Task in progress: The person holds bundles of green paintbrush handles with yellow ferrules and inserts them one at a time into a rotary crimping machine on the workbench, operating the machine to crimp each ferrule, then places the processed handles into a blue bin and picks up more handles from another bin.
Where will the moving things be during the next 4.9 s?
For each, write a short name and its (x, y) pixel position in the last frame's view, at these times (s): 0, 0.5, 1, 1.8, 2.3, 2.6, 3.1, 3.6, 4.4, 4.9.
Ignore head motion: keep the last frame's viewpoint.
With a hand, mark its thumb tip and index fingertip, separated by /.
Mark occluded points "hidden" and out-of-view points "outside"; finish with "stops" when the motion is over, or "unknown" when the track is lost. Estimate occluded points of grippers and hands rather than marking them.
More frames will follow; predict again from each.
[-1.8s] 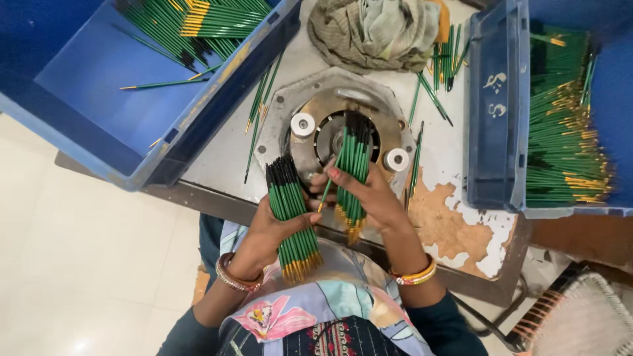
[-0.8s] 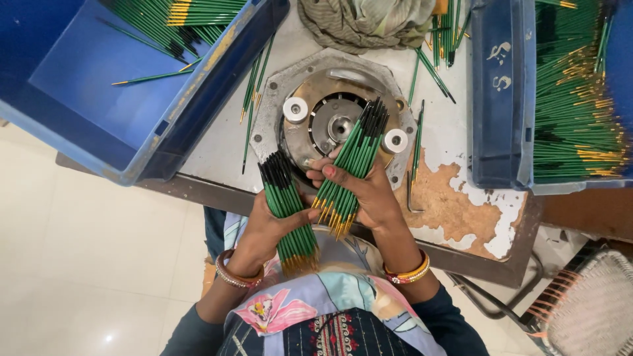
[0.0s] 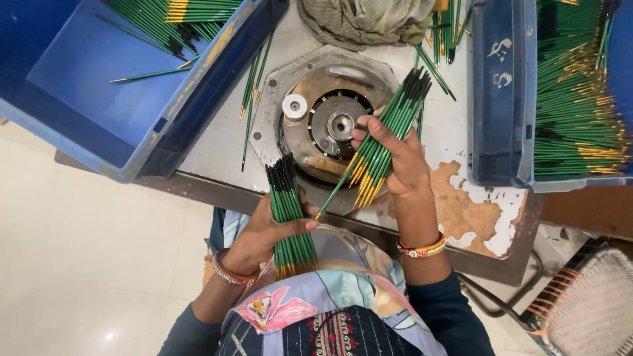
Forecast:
bundle of green paintbrush handles: (291, 218) (276, 220) (276, 218) (116, 42) hidden hidden hidden hidden hidden hidden
bundle of green paintbrush handles: (390, 135) (441, 136) (583, 142) hidden hidden hidden hidden hidden hidden hidden
single green paintbrush handle: (338, 187) (322, 167) (316, 165) (372, 175) (328, 172) (317, 175) (317, 175) (316, 217) (282, 157) (285, 194)
left hand: (311, 226)/(304, 201) (292, 217)/(289, 196) (290, 207)/(289, 193) (150, 43)/(151, 41) (312, 166)/(317, 150) (303, 160)/(312, 158) (298, 160)/(305, 157) (302, 202)/(305, 192) (271, 146)/(265, 149) (269, 177)/(261, 178)
right hand: (376, 123)/(378, 114) (417, 143)/(420, 134) (561, 124)/(583, 109) (374, 184)/(365, 170) (342, 181)/(324, 197) (327, 189)/(309, 196) (323, 189)/(320, 170) (333, 215)/(322, 236) (290, 177)/(291, 158) (308, 194)/(299, 215)

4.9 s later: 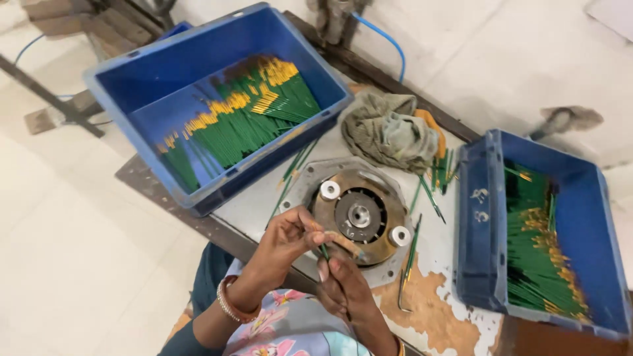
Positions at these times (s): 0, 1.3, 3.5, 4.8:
single green paintbrush handle: (324, 253) (253, 225) hidden hidden
thick bundle of green paintbrush handles: hidden hidden (248, 93) (202, 69)
left hand: (322, 234)/(314, 233) (248, 217)/(249, 216) (280, 98)/(282, 92) (208, 37)/(199, 38)
right hand: (338, 260)/(325, 277) (318, 260)/(318, 256) (526, 281)/(526, 290) (522, 269)/(523, 274)

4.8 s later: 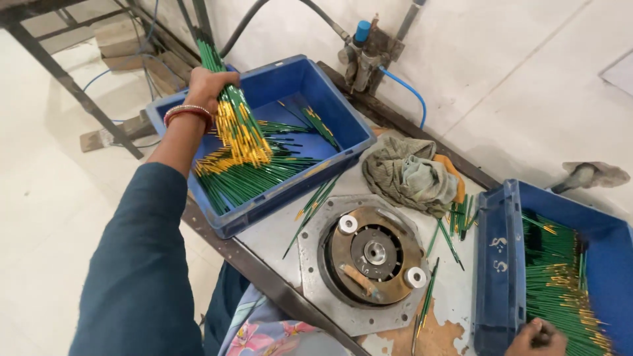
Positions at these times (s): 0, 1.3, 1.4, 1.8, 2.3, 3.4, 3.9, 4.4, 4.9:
thick bundle of green paintbrush handles: (229, 104) (314, 331) (316, 325) (317, 309) (301, 314) (289, 317) (257, 304) (228, 314) (229, 314)
small bundle of green paintbrush handles: hidden hidden hidden hidden (410, 269) (395, 267) (330, 260) (269, 253) (269, 265)
left hand: (238, 77)/(231, 78) (326, 317)/(332, 290) (333, 320)/(342, 300) (338, 304)/(334, 279) (315, 295)/(315, 280) (308, 288)/(304, 281) (266, 285)/(266, 276) (235, 292)/(233, 282) (234, 293)/(232, 284)
right hand: (535, 325)/(537, 330) (317, 283)/(316, 276) (315, 286)/(315, 276) (345, 299)/(351, 297) (420, 275)/(412, 269) (399, 267)/(401, 275) (380, 267)/(373, 264) (284, 265)/(284, 256) (270, 283)/(281, 271)

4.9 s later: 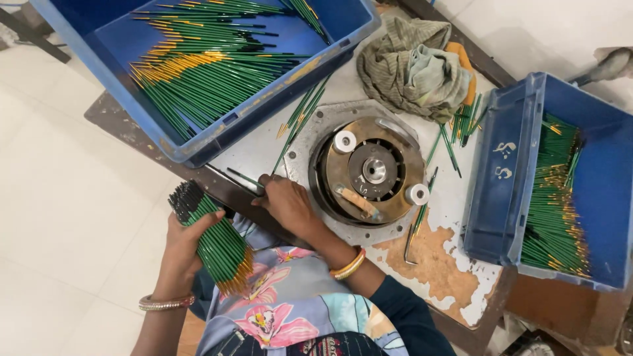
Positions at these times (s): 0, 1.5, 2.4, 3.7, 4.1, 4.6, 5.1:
thick bundle of green paintbrush handles: (213, 237) (306, 219) (299, 210) (276, 211) (297, 211) (316, 232) (313, 229)
small bundle of green paintbrush handles: (251, 183) (371, 217) (346, 209) (377, 174) (374, 183) (388, 186) (390, 185)
left hand: (215, 216)/(211, 206) (330, 229)/(336, 191) (326, 223)/(331, 194) (289, 208)/(283, 189) (317, 216)/(310, 188) (335, 217)/(339, 195) (333, 223)/(333, 195)
right hand: (254, 202)/(266, 188) (361, 215)/(358, 212) (346, 209)/(350, 199) (378, 184)/(384, 169) (368, 185)/(358, 183) (387, 176)/(373, 178) (383, 178)/(365, 180)

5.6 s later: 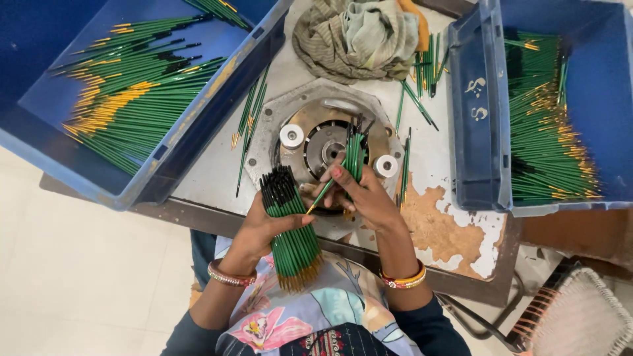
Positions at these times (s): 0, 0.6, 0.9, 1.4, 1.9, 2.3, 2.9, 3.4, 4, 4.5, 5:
thick bundle of green paintbrush handles: (290, 227) (267, 225) (277, 228) (260, 239) (263, 241) (269, 214) (274, 219) (267, 217) (280, 205) (267, 205) (277, 198)
small bundle of green paintbrush handles: (350, 166) (338, 214) (321, 200) (434, 179) (388, 153) (415, 162) (337, 190) (361, 148) (316, 189) (351, 146) (371, 177)
left hand: (304, 220)/(294, 189) (278, 205)/(276, 185) (299, 222)/(292, 194) (261, 206)/(271, 201) (269, 218)/(265, 194) (289, 200)/(281, 176) (299, 216)/(290, 188) (283, 202)/(279, 186) (303, 214)/(296, 177) (275, 206)/(269, 190) (299, 216)/(299, 180)
right hand: (338, 168)/(329, 181) (326, 211)/(321, 220) (308, 199)/(310, 186) (419, 181)/(415, 175) (357, 164)/(356, 162) (394, 155)/(390, 151) (325, 194)/(333, 169) (363, 165)/(370, 159) (303, 203)/(319, 188) (357, 165)/(363, 139) (358, 182)/(350, 173)

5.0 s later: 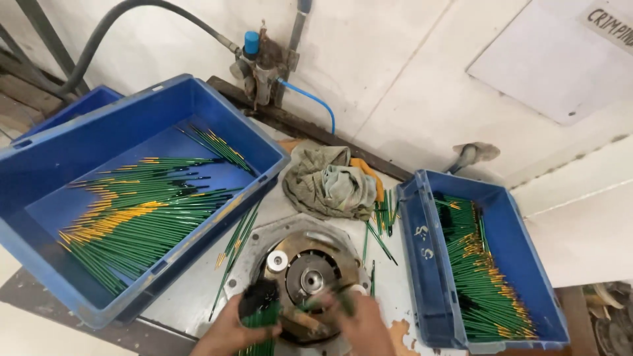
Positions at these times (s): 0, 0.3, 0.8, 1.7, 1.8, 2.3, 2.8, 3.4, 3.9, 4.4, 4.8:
thick bundle of green paintbrush handles: (259, 318) (246, 325) (265, 322) (259, 324) (255, 324) (252, 329) (246, 328) (256, 318) (243, 324) stops
small bundle of green paintbrush handles: (345, 301) (325, 276) (323, 314) (349, 307) (337, 278) (324, 298) (324, 279) (353, 288) (327, 278) (327, 278) (328, 285)
left hand: (279, 338)/(281, 301) (261, 329)/(254, 313) (282, 342)/(290, 304) (280, 344)/(282, 314) (272, 328)/(272, 305) (270, 339)/(265, 315) (261, 330)/(256, 316) (280, 331)/(277, 305) (256, 328)/(251, 309) (264, 321)/(257, 309) (250, 328)/(243, 307)
right hand: (334, 305)/(327, 296) (330, 289)/(335, 277) (313, 320)/(321, 309) (333, 305)/(333, 298) (342, 294)/(342, 281) (310, 299)/(309, 288) (325, 289)/(331, 277) (341, 292)/(338, 282) (320, 279)/(333, 266) (329, 288)/(331, 271) (317, 291)/(326, 273)

